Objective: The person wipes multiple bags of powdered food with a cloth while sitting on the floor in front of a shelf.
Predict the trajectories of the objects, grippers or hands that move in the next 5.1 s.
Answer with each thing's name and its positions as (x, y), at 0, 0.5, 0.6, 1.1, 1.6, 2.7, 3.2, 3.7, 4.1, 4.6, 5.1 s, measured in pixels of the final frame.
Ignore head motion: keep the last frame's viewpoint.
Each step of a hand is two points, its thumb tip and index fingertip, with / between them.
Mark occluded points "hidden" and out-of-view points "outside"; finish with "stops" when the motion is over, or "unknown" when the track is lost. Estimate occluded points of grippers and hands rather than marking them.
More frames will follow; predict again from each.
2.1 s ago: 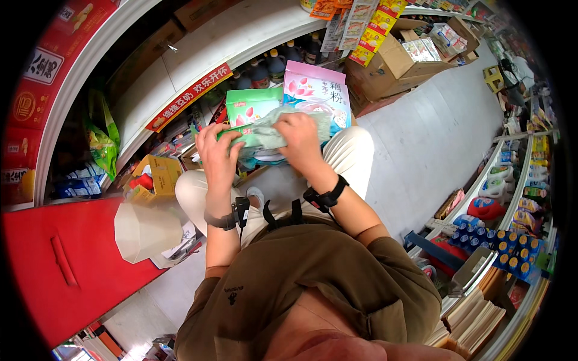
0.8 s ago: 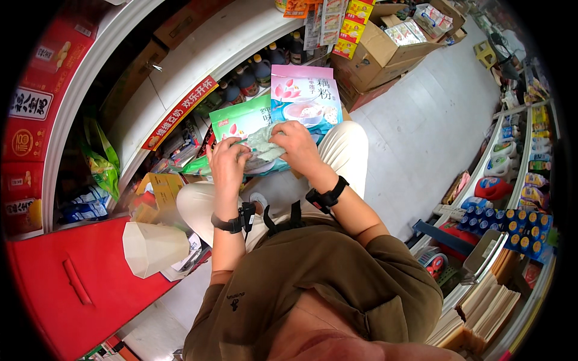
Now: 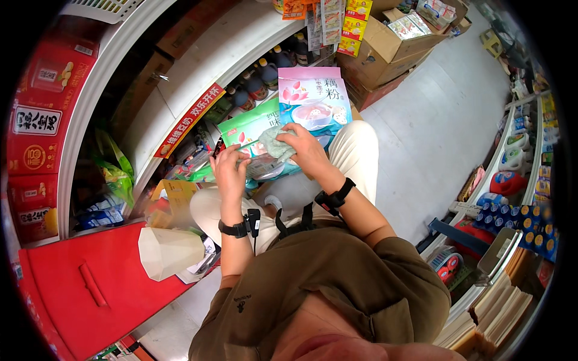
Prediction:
pale green cloth: (275, 143) (268, 145) (267, 150) (275, 150) (286, 148) (270, 144) (275, 149) (270, 153) (276, 151) (303, 136) (311, 120)
green and teal powder bag: (253, 166) (255, 167) (253, 170) (251, 174) (239, 177) (250, 173) (231, 176) (225, 183) (231, 182) (252, 168) (251, 159)
left hand: (247, 161)/(244, 159) (255, 164)/(251, 157) (261, 163)/(255, 155) (260, 165)/(254, 163) (263, 157)/(257, 153) (252, 153)/(245, 150) (256, 154)/(250, 149) (249, 158)/(245, 156) (240, 164)/(235, 163) (224, 165)/(220, 164) (199, 159)/(190, 155)
right hand: (293, 151)/(281, 138) (287, 147)/(278, 140) (284, 150)/(274, 143) (282, 148)/(286, 144) (288, 142)/(284, 140) (277, 154)/(271, 138) (271, 145)/(270, 135) (268, 162)/(262, 147) (273, 158)/(268, 144) (304, 143)/(300, 131) (309, 128)/(305, 115)

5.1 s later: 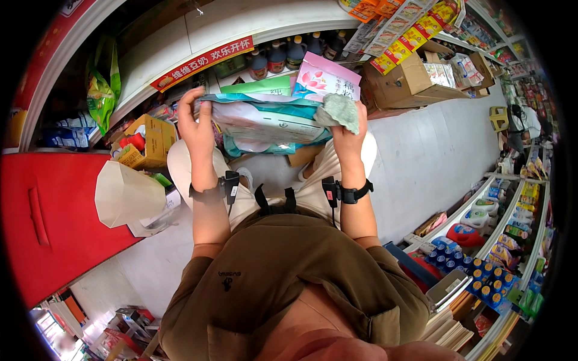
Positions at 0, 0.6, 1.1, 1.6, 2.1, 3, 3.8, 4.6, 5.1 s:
pale green cloth: (338, 112) (302, 118) (282, 124) (334, 118) (300, 119) (287, 126) (294, 124) (314, 118) (297, 118)
green and teal powder bag: (267, 124) (267, 134) (265, 136) (265, 132) (262, 133) (260, 137) (258, 131) (266, 124) (264, 128)
left hand: (212, 102)/(204, 93) (258, 122)/(257, 119) (257, 124)/(256, 123) (246, 120)/(245, 119) (260, 122)/(259, 117) (265, 121)/(264, 117) (243, 114)/(241, 108) (223, 117)/(218, 105) (232, 128)/(234, 119)
right hand: (331, 118)/(336, 105) (303, 126)/(301, 114) (289, 129)/(286, 120) (326, 126)/(327, 117) (286, 124)/(291, 114) (275, 136)/(279, 120) (286, 132)/(286, 113) (309, 120)/(312, 109) (292, 126)/(291, 112)

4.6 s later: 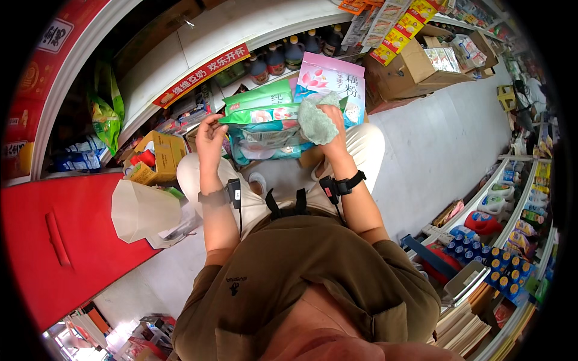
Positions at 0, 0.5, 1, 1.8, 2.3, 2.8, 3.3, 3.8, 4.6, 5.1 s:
pale green cloth: (317, 119) (300, 121) (269, 134) (281, 122) (287, 120) (249, 138) (262, 139) (273, 131) (272, 130) (252, 136)
green and teal powder bag: (269, 131) (269, 134) (282, 135) (270, 139) (270, 138) (289, 135) (282, 141) (275, 147) (273, 145) (286, 138)
left hand: (226, 128)/(220, 117) (237, 137)/(238, 129) (240, 140)/(239, 135) (241, 135)/(239, 126) (243, 138)/(242, 131) (239, 138)/(239, 130) (242, 142)/(242, 136) (245, 141)/(241, 130) (244, 142)/(244, 134) (238, 144)/(239, 135)
right hand: (312, 122)/(314, 110) (296, 129)/(293, 116) (278, 142)/(273, 127) (284, 127)/(280, 120) (287, 123)/(286, 117) (255, 139)/(253, 124) (273, 136)/(273, 131) (278, 134)/(274, 126) (278, 127)/(274, 123) (256, 143)/(253, 128)

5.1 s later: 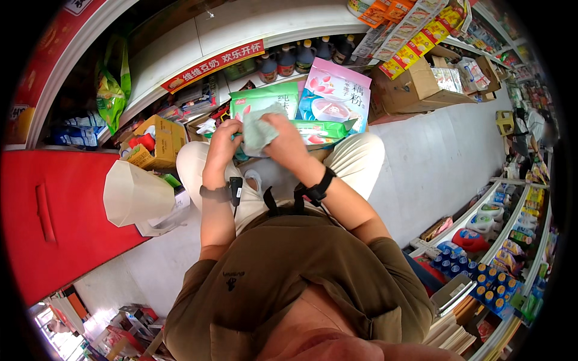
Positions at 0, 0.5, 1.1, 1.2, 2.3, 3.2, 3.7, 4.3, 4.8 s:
pale green cloth: (258, 131) (270, 137) (325, 132) (321, 130) (308, 138) (312, 139) (301, 145) (293, 144) (314, 143)
green and teal powder bag: (291, 137) (286, 139) (279, 138) (278, 137) (283, 138) (282, 139) (281, 139) (273, 140) (281, 140)
left hand: (242, 137)/(245, 128) (241, 138)/(242, 133) (247, 136)/(247, 130) (250, 136)/(251, 129) (260, 136)/(258, 133) (257, 135)/(255, 132) (257, 135)/(256, 132) (255, 136)/(254, 132) (253, 138)/(250, 133)
right hand: (262, 138)/(260, 123) (280, 140)/(274, 133) (330, 132)/(325, 126) (328, 131)/(322, 125) (321, 144)/(319, 131) (332, 135)/(326, 129) (320, 140)/(314, 137) (316, 142)/(307, 134) (336, 138)/(325, 131)

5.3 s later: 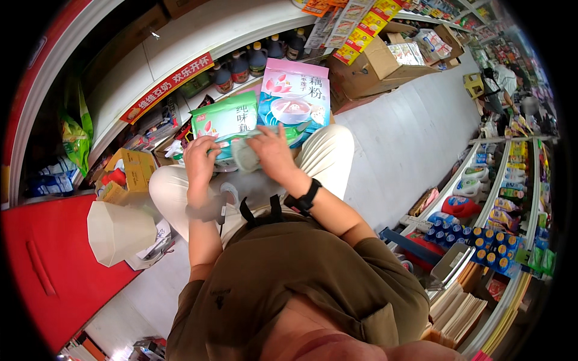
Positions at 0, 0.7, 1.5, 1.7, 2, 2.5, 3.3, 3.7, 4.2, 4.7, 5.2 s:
pale green cloth: (245, 153) (258, 148) (262, 146) (257, 145) (216, 156) (275, 146) (217, 144) (237, 137) (242, 131) (235, 148) (260, 135)
left hand: (217, 151)/(215, 148) (219, 151)/(216, 148) (206, 152)/(206, 146) (210, 149)/(209, 144) (207, 150)/(206, 144) (210, 150)/(210, 145) (211, 152)/(210, 144) (212, 151)/(213, 147) (212, 152)/(211, 141) (209, 154)/(207, 142) (218, 149)/(213, 133)
right hand: (264, 151)/(250, 141) (279, 150)/(268, 134) (284, 142)/(270, 130) (276, 143)/(261, 131) (233, 152)/(216, 144) (299, 143)/(285, 131) (215, 143)/(215, 133) (243, 138)/(236, 131) (249, 132)/(247, 121) (238, 151)/(232, 143) (267, 140)/(266, 130)

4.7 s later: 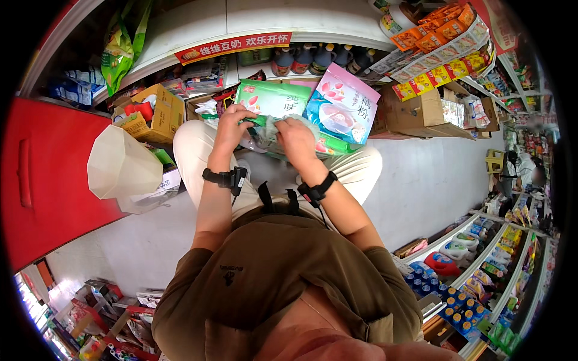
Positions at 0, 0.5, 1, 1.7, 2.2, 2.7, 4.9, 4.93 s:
pale green cloth: (278, 132) (308, 129) (317, 145) (336, 148) (298, 136) (254, 121) (227, 119) (227, 120)
left hand: (250, 126)/(254, 115) (264, 126)/(267, 109) (297, 143)/(306, 130) (326, 148)/(333, 143) (282, 131)/(288, 125) (234, 115)/(238, 106) (219, 116)/(222, 105) (219, 116)/(222, 105)
right hand: (281, 136)/(278, 126) (313, 137)/(316, 128) (345, 145)/(345, 132) (349, 151)/(348, 136) (341, 145)/(342, 142) (341, 143)/(342, 139) (324, 146)/(327, 142) (324, 146)/(327, 142)

